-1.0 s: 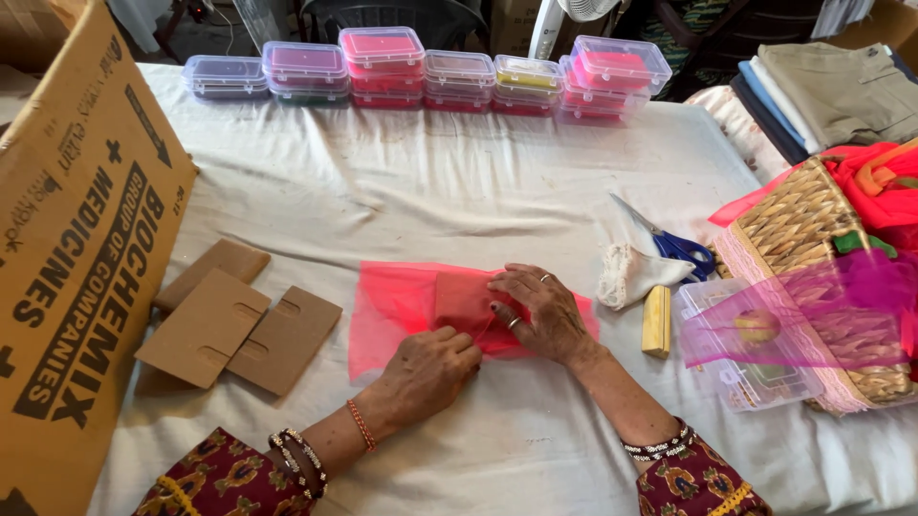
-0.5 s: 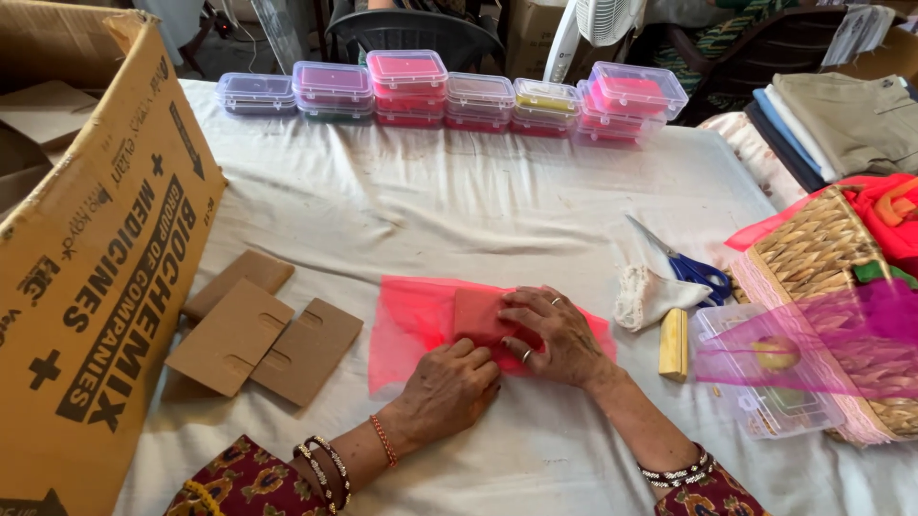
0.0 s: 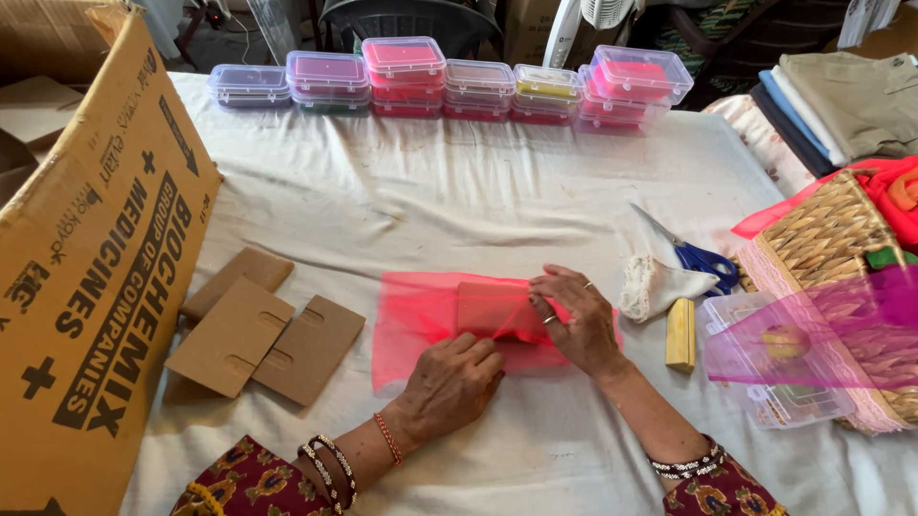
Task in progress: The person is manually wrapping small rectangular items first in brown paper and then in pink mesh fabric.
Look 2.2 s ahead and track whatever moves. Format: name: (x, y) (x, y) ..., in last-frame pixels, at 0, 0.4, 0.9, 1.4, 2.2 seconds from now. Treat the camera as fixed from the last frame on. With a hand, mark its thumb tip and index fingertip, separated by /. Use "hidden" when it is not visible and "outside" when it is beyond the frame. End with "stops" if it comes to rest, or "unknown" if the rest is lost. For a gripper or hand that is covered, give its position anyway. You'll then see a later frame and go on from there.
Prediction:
pink mesh fabric piece: (491, 324) (499, 321) (501, 306) (499, 317) (496, 320)
left hand: (496, 375)/(495, 366) (466, 315)/(464, 305) (468, 250)/(473, 234) (503, 368)/(508, 363) (507, 400)/(508, 394)
right hand: (533, 298)/(531, 291) (541, 302)/(540, 292) (533, 301)/(533, 283) (511, 333)/(503, 301) (511, 338)/(504, 294)

